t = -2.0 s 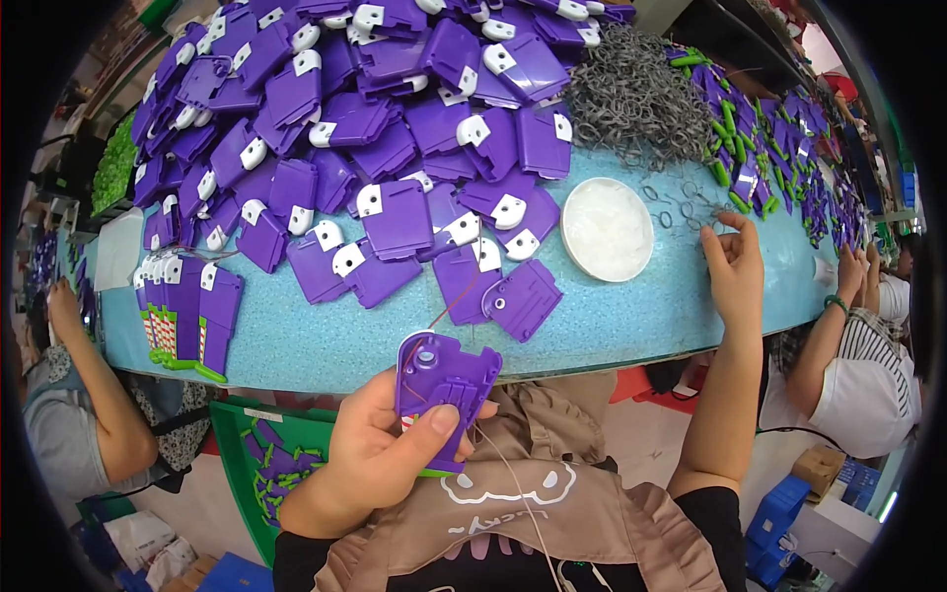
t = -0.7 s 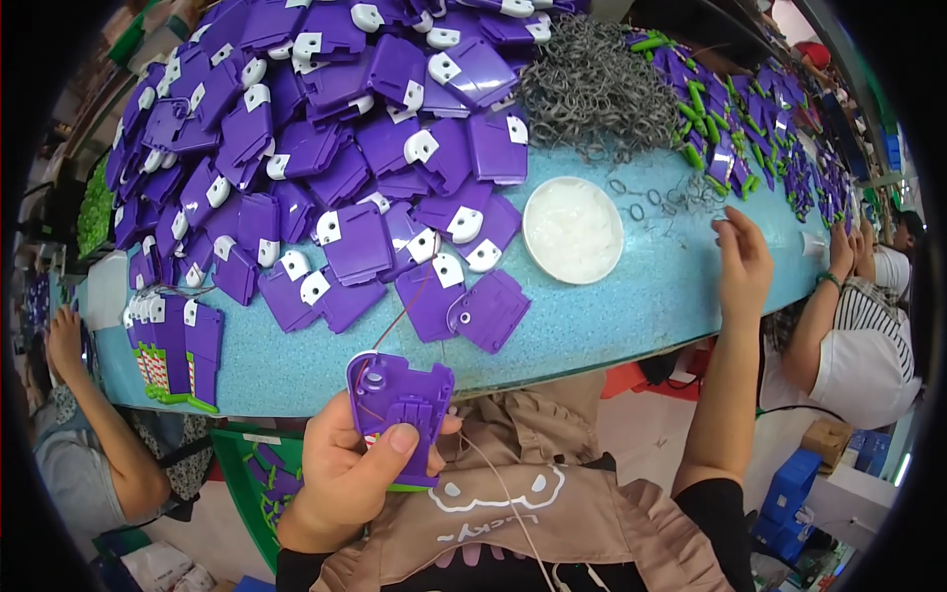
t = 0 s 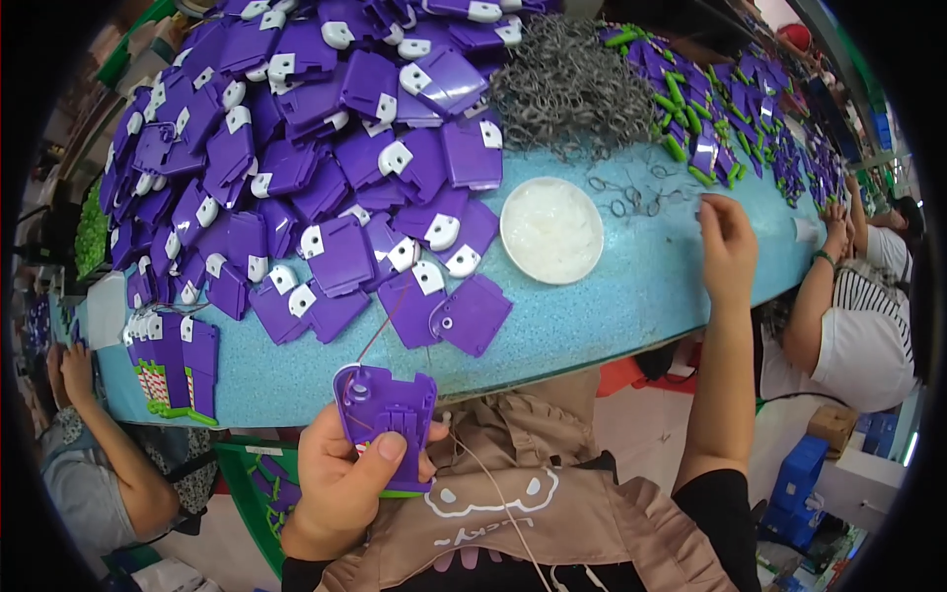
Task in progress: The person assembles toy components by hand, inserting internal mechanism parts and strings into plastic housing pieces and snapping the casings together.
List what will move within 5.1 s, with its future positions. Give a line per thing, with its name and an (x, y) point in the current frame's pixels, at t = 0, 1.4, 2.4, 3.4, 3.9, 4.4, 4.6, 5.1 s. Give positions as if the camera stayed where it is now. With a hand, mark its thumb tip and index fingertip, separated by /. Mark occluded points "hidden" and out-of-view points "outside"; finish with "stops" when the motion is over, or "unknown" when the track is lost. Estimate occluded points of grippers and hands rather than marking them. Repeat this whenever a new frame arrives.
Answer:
small metal torsion spring: hidden hidden hidden hidden (679, 229) (680, 228) (669, 232) (645, 256)
left hand: (394, 438)/(401, 402) (400, 442)/(404, 399) (403, 444)/(408, 405) (390, 446)/(390, 401) (394, 445)/(397, 406) (388, 438)/(382, 398) (392, 445)/(388, 405) (392, 444)/(390, 406)
right hand: (709, 210)/(714, 196) (707, 218)/(707, 204) (701, 248)/(701, 237) (697, 240)/(698, 238) (700, 234)/(695, 227) (709, 229)/(691, 223) (692, 241)/(686, 243) (676, 261)/(675, 266)

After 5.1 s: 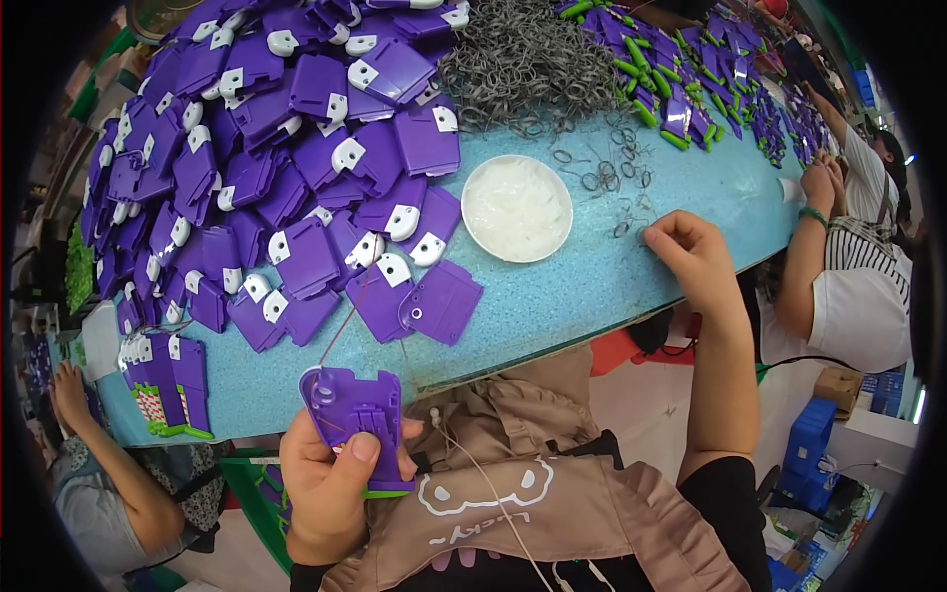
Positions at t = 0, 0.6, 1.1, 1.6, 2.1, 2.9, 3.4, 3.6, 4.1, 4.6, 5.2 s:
purple housing half with striped leg and string: (358, 422) (371, 416) (410, 408) (459, 395) (457, 424) (359, 415) (391, 378) (437, 378) (442, 400) (426, 417) (435, 439)
purple cover half with white corner: (441, 302) (441, 302) (441, 302) (441, 302) (441, 302) (477, 340) (502, 325) (491, 395) (451, 380) (434, 429) (433, 419)
small metal torsion spring: (624, 228) (646, 202) (581, 214) (484, 353) (418, 366) (328, 382) (371, 345) (424, 350) hidden hidden hidden
left hand: (368, 439)/(368, 402) (382, 429)/(388, 396) (416, 429)/(427, 400) (461, 431)/(473, 402) (478, 445)/(483, 429) (370, 429)/(371, 395) (399, 417)/(390, 352) (432, 424)/(429, 360) (454, 433)/(451, 397) (420, 445)/(423, 400) (383, 404)/(428, 370)
right hand: (657, 230)/(657, 235) (643, 218)/(648, 218) (611, 213)/(620, 208) (494, 369)/(496, 347) (452, 398)/(432, 378) (490, 409)/(469, 379) (538, 368)/(504, 346) (502, 389)/(490, 356) (455, 403)/(468, 366) (455, 446)/(452, 400) (457, 505)/(383, 376)

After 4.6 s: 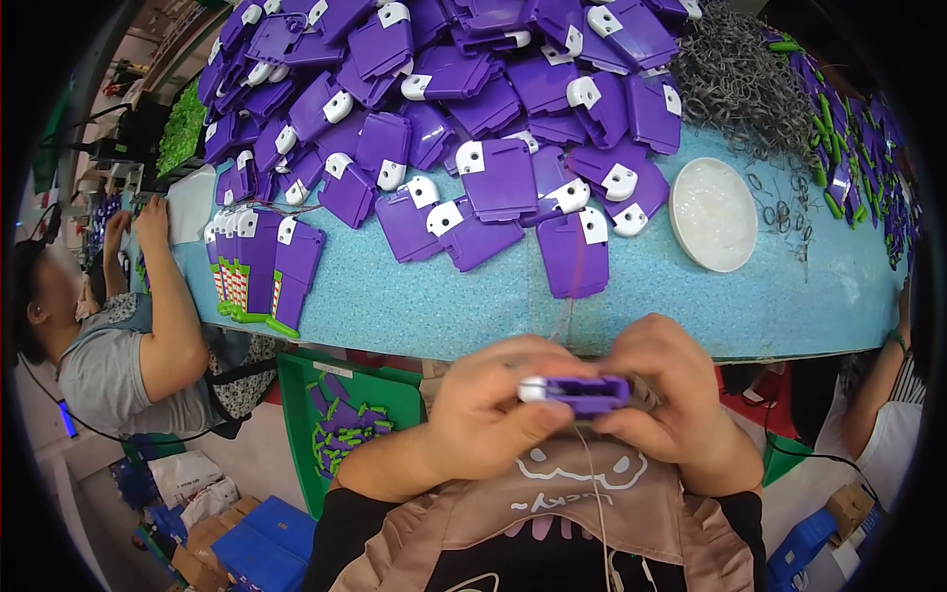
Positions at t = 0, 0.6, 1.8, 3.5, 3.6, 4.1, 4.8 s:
purple housing half with striped leg and string: (574, 388) (586, 416) (574, 425) (510, 397) (432, 363) (279, 236) (259, 263)
purple cover half with white corner: (577, 403) (590, 395) (579, 403) (505, 365) (425, 342) (282, 225) (262, 240)
purple housing half with white corner: (573, 255) (573, 255) (573, 255) (573, 255) (573, 255) (616, 303) (603, 304)
purple cover half with white corner: (574, 250) (574, 250) (574, 250) (574, 250) (574, 250) (614, 300) (600, 302)
left hand: (566, 417)/(580, 370) (546, 363)/(594, 341) (556, 464)/(600, 449) (486, 382)/(548, 363) (433, 350)/(438, 312) (305, 236)/(268, 210) (513, 331)/(451, 232)
right hand: (585, 425)/(604, 378) (564, 486)/(587, 337) (542, 479)/(576, 346) (519, 519)/(576, 322) (543, 434)/(598, 265) (650, 309)/(639, 277) (619, 350)/(623, 292)

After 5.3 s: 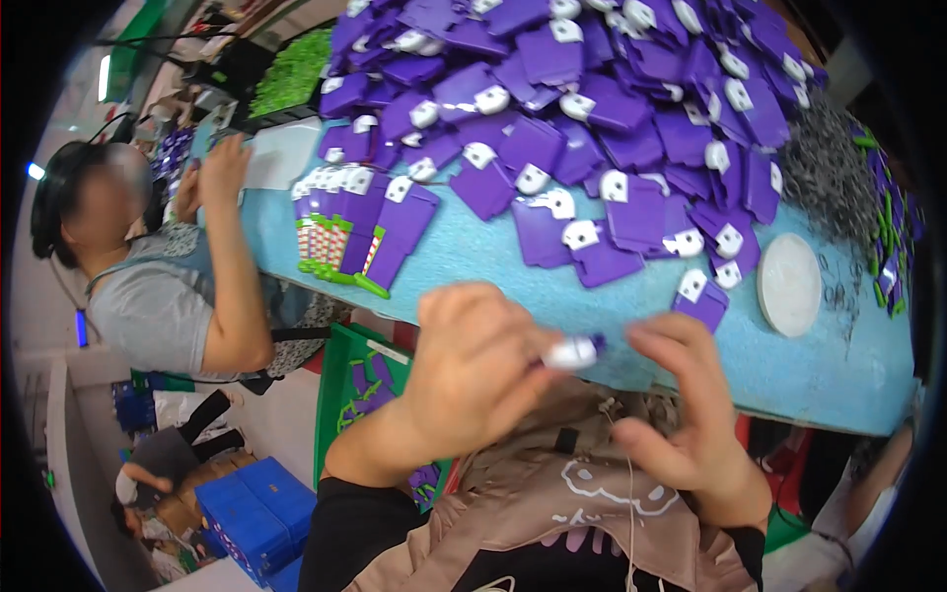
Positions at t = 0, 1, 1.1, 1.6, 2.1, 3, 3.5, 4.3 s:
purple housing half with striped leg and string: (570, 352) (628, 355) (628, 357) (424, 222) (415, 208) (413, 240) stops
purple cover half with white corner: (574, 357) (620, 350) (620, 353) (429, 215) (419, 201) (424, 215) stops
purple housing half with white corner: (700, 303) (700, 303) (700, 303) (679, 345) (679, 360) (661, 376) (669, 377) (705, 395)
purple cover half with white corner: (700, 300) (700, 300) (700, 300) (678, 341) (679, 356) (646, 374) (689, 310) (689, 310)
purple leg insert with green foot and string: hidden hidden hidden hidden hidden hidden (887, 290) (662, 453)
left hand: (544, 370)/(545, 344) (610, 383)/(597, 333) (604, 382)/(593, 327) (430, 223)/(405, 201) (423, 213)/(397, 189) (650, 426)/(647, 329) (646, 397)/(645, 291) (681, 427)/(695, 417)
right hand: (621, 420)/(633, 348) (626, 406)/(639, 377) (624, 405)/(638, 375) (666, 386)/(671, 335) (667, 395)/(672, 346) (664, 411)/(671, 365) (873, 324)/(880, 313) (705, 432)/(725, 407)

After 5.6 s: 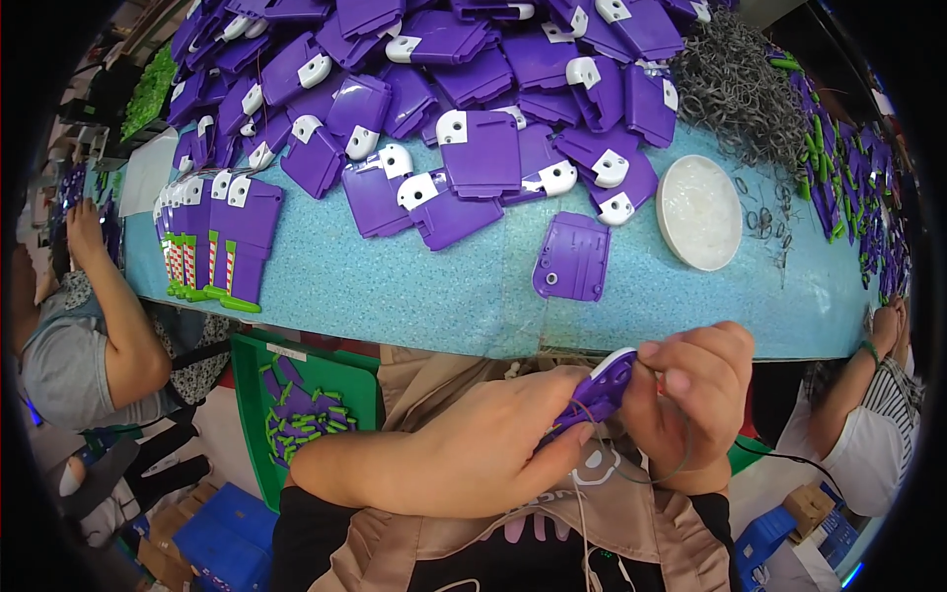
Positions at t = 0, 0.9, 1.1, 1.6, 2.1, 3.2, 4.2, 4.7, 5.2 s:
purple housing half with white corner: (596, 394) (603, 418) (570, 364) (609, 390) (466, 323) (579, 349) (589, 386) (555, 363) (476, 338)
purple leg insert with green foot and string: (562, 425) (537, 440) (518, 404) (533, 423) (478, 396) (536, 389) (527, 419) (499, 398) (436, 397)
small metal torsion spring: hidden hidden hidden hidden (777, 266) (633, 336) (601, 365) (564, 349) (470, 304)
left hand: (591, 445)/(594, 400) (562, 464)/(598, 422) (550, 422)/(571, 374) (561, 426)/(578, 381) (475, 369)/(476, 318) (564, 394)/(578, 358) (563, 430)/(572, 401) (530, 411)/(531, 381) (463, 381)/(478, 340)
right hand: (633, 370)/(658, 371) (652, 307)/(647, 287) (619, 373)/(637, 334) (559, 411)/(603, 326) (782, 284)/(784, 285) (631, 358)/(644, 339) (613, 366)/(621, 272) (527, 376)/(541, 287) (621, 304)/(654, 262)

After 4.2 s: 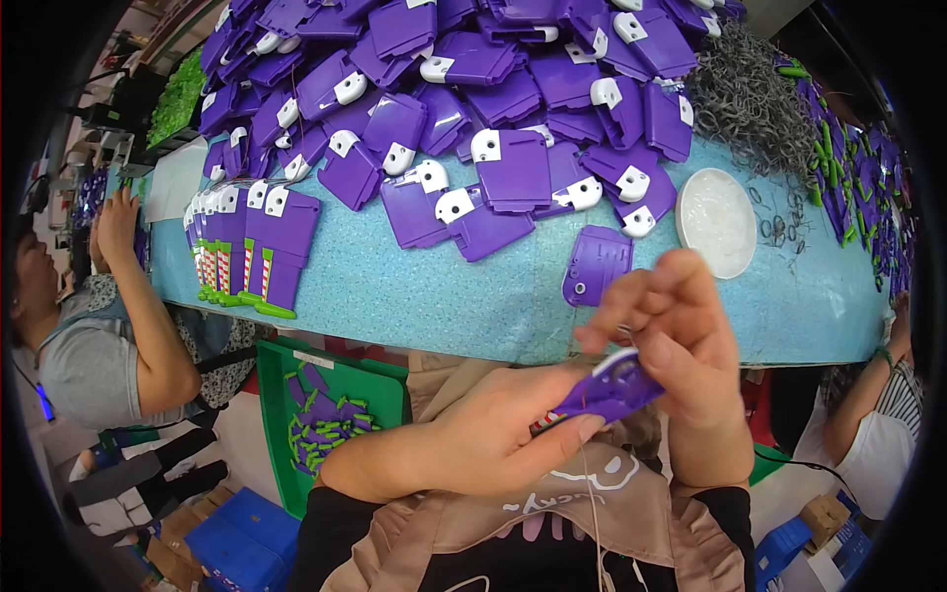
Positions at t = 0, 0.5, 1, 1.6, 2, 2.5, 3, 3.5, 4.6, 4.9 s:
purple housing half with white corner: (614, 385) (582, 366) (510, 341) (523, 307) (522, 305) (576, 364) (554, 397) (539, 374) (265, 229) (259, 222)
purple cover half with white corner: (598, 266) (598, 266) (598, 266) (598, 266) (583, 366) (578, 352) (554, 411) (542, 389) (269, 228) (263, 223)
purple leg insert with green foot and string: (555, 420) (529, 401) (471, 399) (491, 377) (502, 364) hidden hidden hidden (265, 289) (247, 283)
purple casing with white corner: (485, 225) (485, 225) (485, 225) (485, 225) (485, 225) (485, 225) (485, 225) (485, 225) (512, 299) (574, 314)
small metal torsion spring: (624, 367) (590, 353) (503, 311) (527, 288) (509, 283) hidden hidden hidden hidden hidden
left hand: (590, 430)/(597, 403) (558, 413)/(559, 385) (497, 383)/(511, 345) (524, 355)/(519, 303) (508, 365)/(518, 305) (573, 405)/(573, 345) (548, 439)/(554, 381) (514, 397)/(542, 345) (278, 208)/(234, 155) (526, 360)/(489, 247)
right hand: (636, 367)/(642, 279) (556, 379)/(568, 294) (643, 309)/(672, 270) (547, 380)/(544, 320) (612, 373)/(608, 353) (572, 349)/(605, 311) (551, 439)/(582, 394) (559, 408)/(580, 348) (539, 375)/(511, 329) (602, 333)/(602, 302)

